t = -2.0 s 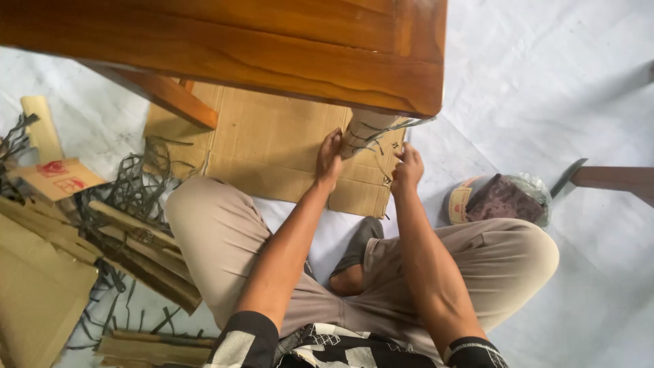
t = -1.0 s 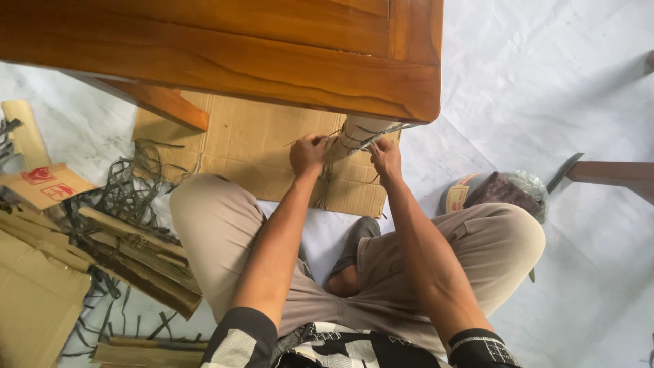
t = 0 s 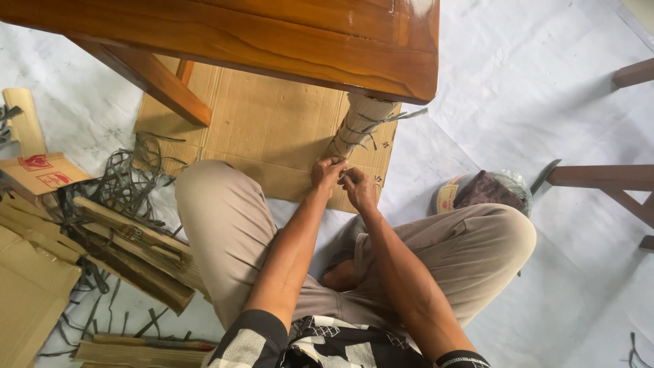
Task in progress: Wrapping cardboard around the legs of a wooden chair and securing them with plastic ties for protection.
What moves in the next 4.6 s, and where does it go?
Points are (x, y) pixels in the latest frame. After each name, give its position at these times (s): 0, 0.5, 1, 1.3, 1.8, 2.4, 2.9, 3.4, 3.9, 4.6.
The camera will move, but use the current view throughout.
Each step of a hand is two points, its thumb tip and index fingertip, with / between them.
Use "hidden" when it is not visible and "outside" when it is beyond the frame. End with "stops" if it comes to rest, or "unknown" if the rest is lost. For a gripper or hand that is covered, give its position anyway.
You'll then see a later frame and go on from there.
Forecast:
black plastic tie: (342, 166) (346, 165) (348, 162) (347, 162) (346, 161) (346, 162) (345, 165) (350, 154) stops
right hand: (344, 176)/(342, 177) (349, 171)/(348, 166) (353, 164)/(353, 161) (354, 165)/(350, 161) (350, 163)/(351, 163) (349, 164)/(350, 161) (349, 167)/(354, 164) (363, 151)/(370, 154) (366, 154)/(373, 158) (354, 164)/(351, 157)

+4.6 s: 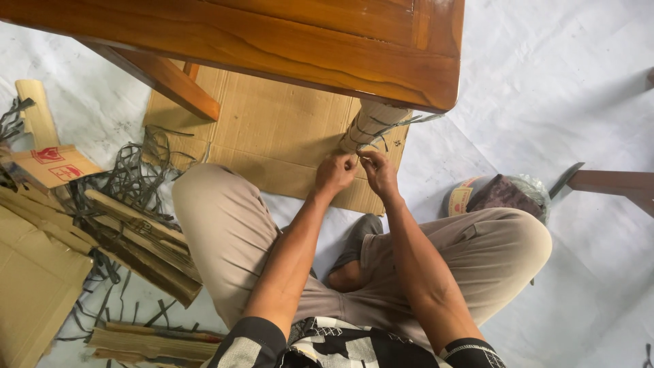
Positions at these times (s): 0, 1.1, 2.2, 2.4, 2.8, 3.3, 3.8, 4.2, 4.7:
left hand: (357, 165)/(352, 165) (353, 152)/(349, 153) stops

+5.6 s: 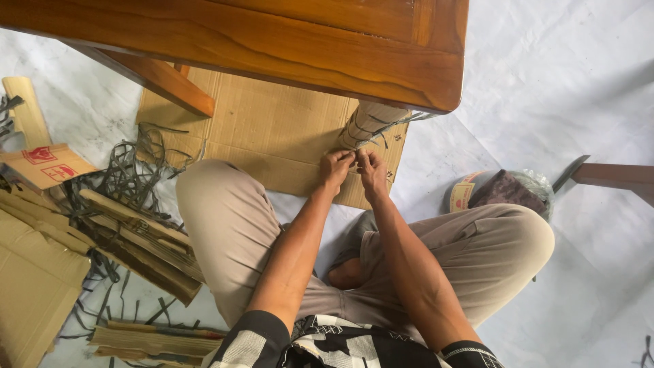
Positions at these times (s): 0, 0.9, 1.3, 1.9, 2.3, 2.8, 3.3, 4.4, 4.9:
wooden chair: (280, 45) (280, 45) (280, 45) (280, 45) (280, 45) (280, 45) (280, 45) (280, 45) (277, 25)
black plastic tie: (357, 150) (356, 149) (356, 148) (359, 145) (362, 144) (364, 143) (362, 141) (344, 141) (344, 141)
left hand: (353, 153)/(356, 154) (352, 150)/(350, 149) (348, 148)/(347, 147) (349, 147)/(347, 147) (349, 149)/(348, 148) (348, 148)/(343, 149) (347, 148)/(344, 149) (294, 100)/(296, 94) (87, 54)/(67, 39)
right hand: (362, 149)/(356, 154) (359, 150)/(357, 152) (365, 149)/(365, 152) (376, 146)/(379, 144) (381, 142)/(387, 140) (389, 139)/(392, 137) (390, 140)/(393, 140) (444, 104)/(437, 95) (431, 87)/(424, 57)

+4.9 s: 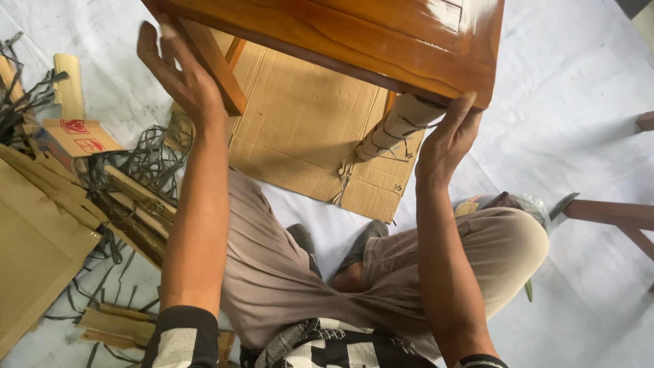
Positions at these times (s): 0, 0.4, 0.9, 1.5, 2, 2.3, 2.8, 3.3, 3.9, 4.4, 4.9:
wooden chair: (342, 36) (343, 40) (378, 22) (389, 17) (399, 15) (400, 15) (403, 27) (419, 32) (424, 32) (419, 41) (419, 41)
large flat cardboard mat: (301, 121) (304, 117) (340, 100) (347, 96) (357, 91) (367, 81) (373, 89) (376, 88) (373, 83) (365, 76) (348, 62)
left hand: (170, 38)/(151, 25) (147, 24)/outside (248, 38)/(227, 12) (224, 35)/(231, 12) (243, 44)/(250, 17) (272, 49)/(291, 25) (314, 68)/(336, 64) (335, 67)/(352, 61) (354, 74)/(362, 71) (376, 104)/(380, 96) (360, 123)/(368, 107)
right hand: (470, 100)/(462, 78) (483, 95)/(462, 81) (575, 23)/outside (521, 31)/(563, 22) (510, 28)/(563, 13) (561, 5)/outside (568, 4)/outside (452, 51)/(506, 41) (474, 29)/(534, 18) (489, 56)/(539, 34) (460, 101)/(464, 78)

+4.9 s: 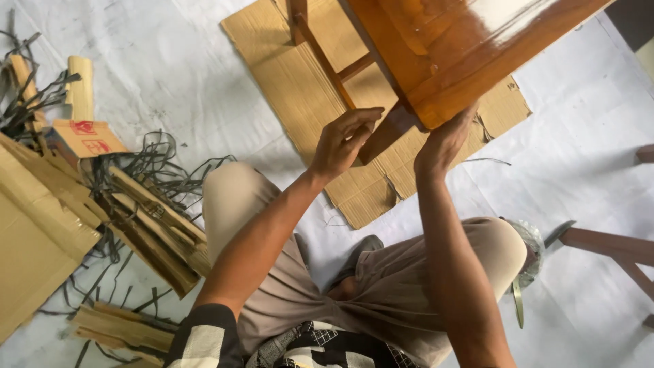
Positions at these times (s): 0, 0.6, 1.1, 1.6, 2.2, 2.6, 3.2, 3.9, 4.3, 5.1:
narrow folded cardboard strip: (155, 202) (155, 202) (155, 202) (122, 216) (147, 181) (156, 159) stops
wide corrugated cardboard strip: (153, 217) (153, 217) (153, 217) (153, 217) (153, 217) (145, 217) (169, 213) (222, 177) (308, 132) (380, 151)
left hand: (371, 128)/(379, 113) (269, 151)/(266, 141) (213, 200)/(204, 196) (212, 235)/(199, 235) (204, 220)/(203, 215) (174, 227)/(154, 229) (165, 225)/(138, 228) (171, 194)/(198, 195) (260, 144)/(278, 153) (365, 157)/(368, 146)
right hand: (469, 111)/(473, 89) (355, 151)/(367, 146) (260, 204)/(264, 191) (250, 207)/(253, 196) (249, 211)/(253, 200) (250, 210)/(253, 199) (248, 209)/(251, 198) (235, 190)/(231, 152) (316, 157)/(318, 141) (411, 153)/(407, 151)

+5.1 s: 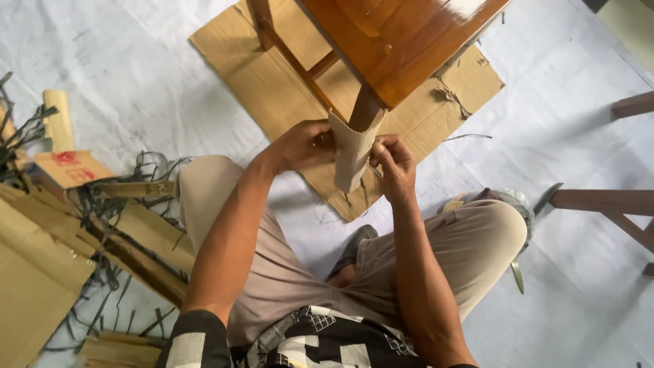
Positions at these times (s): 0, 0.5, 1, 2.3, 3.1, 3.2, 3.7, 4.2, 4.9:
wide corrugated cardboard strip: (353, 148) (367, 122) (372, 115) stops
black plastic tie: hidden (349, 180) (342, 178) (364, 170) (394, 126) (391, 125) (392, 118) (388, 116) (378, 122)
left hand: (337, 155)/(339, 144) (369, 129)/(353, 112) (375, 126)/(361, 94) (372, 134)/(359, 97) (365, 131)/(362, 93) (366, 130)/(362, 92) (383, 120)/(369, 97) (385, 120)/(371, 91) (380, 127)/(376, 89)
right hand: (380, 145)/(378, 143) (390, 140)/(394, 128) (343, 181)/(342, 165) (370, 156)/(365, 160) (373, 127)/(388, 111) (372, 125)/(386, 108) (411, 117)/(410, 110) (397, 113)/(399, 107) (371, 122)/(382, 106)

